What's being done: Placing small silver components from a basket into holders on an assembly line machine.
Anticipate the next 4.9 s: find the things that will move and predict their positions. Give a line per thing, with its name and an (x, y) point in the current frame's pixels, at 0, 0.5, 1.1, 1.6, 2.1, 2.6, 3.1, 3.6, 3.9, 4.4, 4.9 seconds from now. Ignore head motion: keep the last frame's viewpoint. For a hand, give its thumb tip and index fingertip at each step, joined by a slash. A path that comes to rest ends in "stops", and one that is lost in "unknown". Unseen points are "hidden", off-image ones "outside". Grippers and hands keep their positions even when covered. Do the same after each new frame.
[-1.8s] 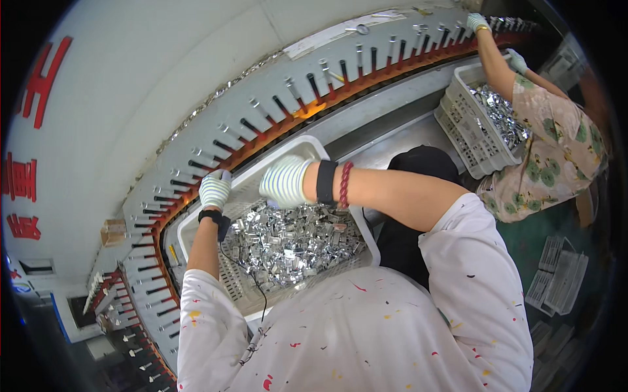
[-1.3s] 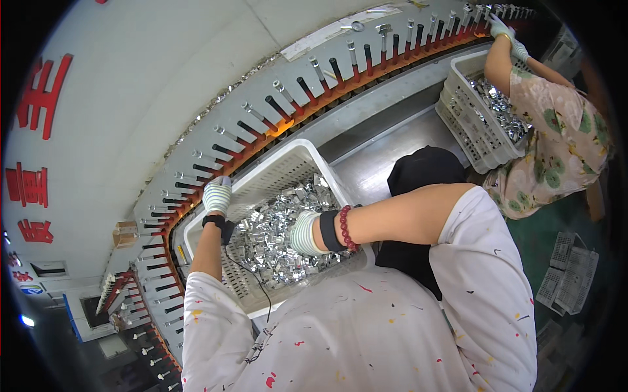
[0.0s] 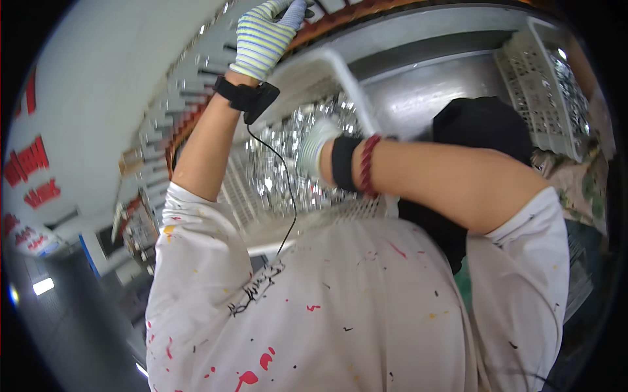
left hand: outside/(319, 2) (320, 181)/(322, 165) (324, 182)/(344, 163) (279, 181)/(288, 165) (354, 139)/(356, 131) outside (314, 21)/(309, 13) (298, 6)/(288, 7) (340, 58)/(333, 50) outside (340, 96)/(343, 89)
right hand: (332, 170)/(327, 165) (334, 115)/(333, 109) (324, 104)/(328, 99) (321, 99)/(322, 91) (352, 182)/(347, 179) (348, 178)/(344, 173) (353, 188)/(346, 182) (345, 179)/(339, 171) (347, 185)/(339, 179) (342, 178)/(333, 166) (339, 183)/(327, 173)

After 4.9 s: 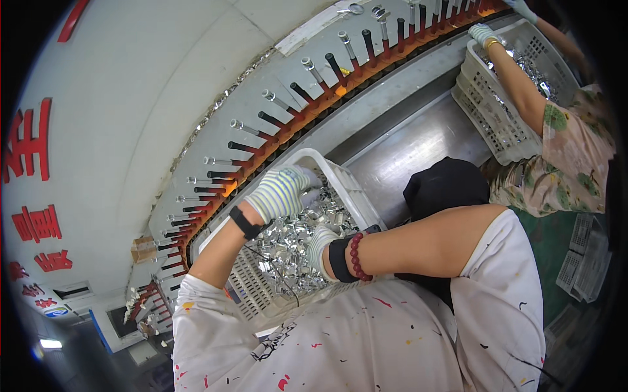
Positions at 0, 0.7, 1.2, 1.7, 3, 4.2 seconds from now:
small silver component: (379, 13) (331, 29) hidden hidden hidden hidden
small silver component: hidden (366, 19) (366, 19) (301, 54) hidden hidden
left hand: (315, 191)/(317, 184) (345, 39)/(335, 31) (321, 176)/(321, 168) (311, 56)/(303, 43) (331, 38)/(314, 34) (340, 36)/(326, 25)
right hand: (333, 266)/(322, 258) (332, 263)/(323, 253) (328, 269)/(316, 261) (329, 263)/(322, 256) (325, 268)/(315, 258) (318, 272)/(309, 260)

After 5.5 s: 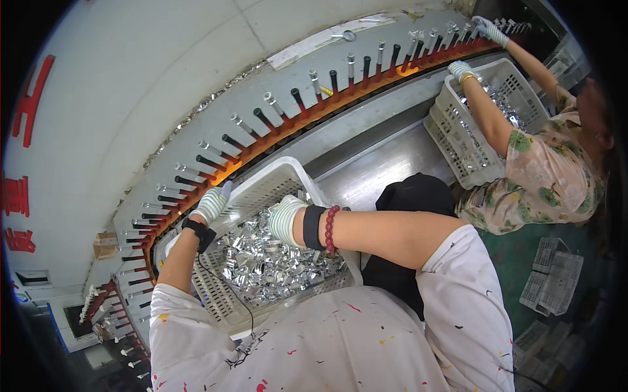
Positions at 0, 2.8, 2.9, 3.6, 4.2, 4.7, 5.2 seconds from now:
left hand: (228, 183)/(224, 192) (238, 172)/(237, 172) (232, 182)/(231, 185) (236, 182)/(234, 186) (231, 173)/(232, 182) (201, 166)/(214, 168) (277, 272)/(282, 263)
right hand: (288, 232)/(280, 229) (296, 71)/(304, 65) (266, 89)/(268, 78) (356, 41)/(369, 24) unknown

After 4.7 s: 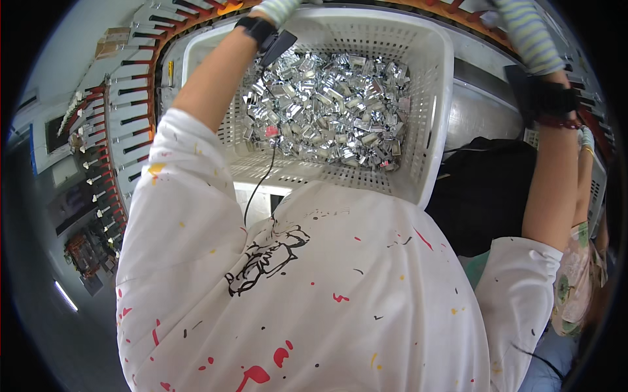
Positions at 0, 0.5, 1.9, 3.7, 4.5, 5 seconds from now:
left hand: outside (308, 126)/(318, 119) (291, 7)/(299, 4) (314, 0)/outside outside/(311, 1) (366, 90)/(375, 85)
right hand: outside (415, 26)/(418, 24) (514, 4)/(518, 8) unknown

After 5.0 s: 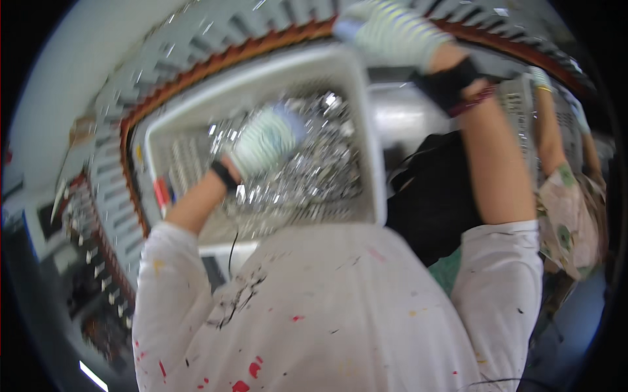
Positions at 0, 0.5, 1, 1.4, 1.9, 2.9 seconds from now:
left hand: (284, 135)/(290, 127) (310, 130)/(325, 122) (240, 76)/(233, 88) (240, 73)/(234, 82) (226, 81)/(231, 72) (242, 73)/(235, 84)
right hand: (331, 33)/(336, 25) outside outside outside (319, 29)/(329, 30) (474, 3)/(472, 5)

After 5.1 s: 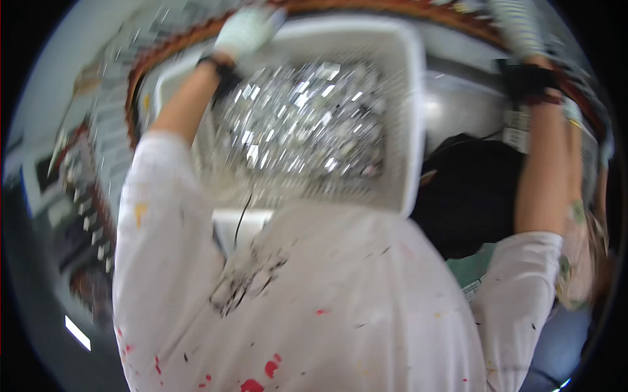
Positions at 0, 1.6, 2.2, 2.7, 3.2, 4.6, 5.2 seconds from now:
small silver component: hidden (496, 5) outside (386, 17) hidden hidden hidden
left hand: (267, 22)/(272, 17) (275, 21)/(271, 30) (274, 20)/(269, 26) (269, 21)/(264, 26) (273, 18)/(271, 26) stops
right hand: outside (498, 3)/outside outside outside outside (405, 2)/(403, 5) (427, 18)/(427, 20)

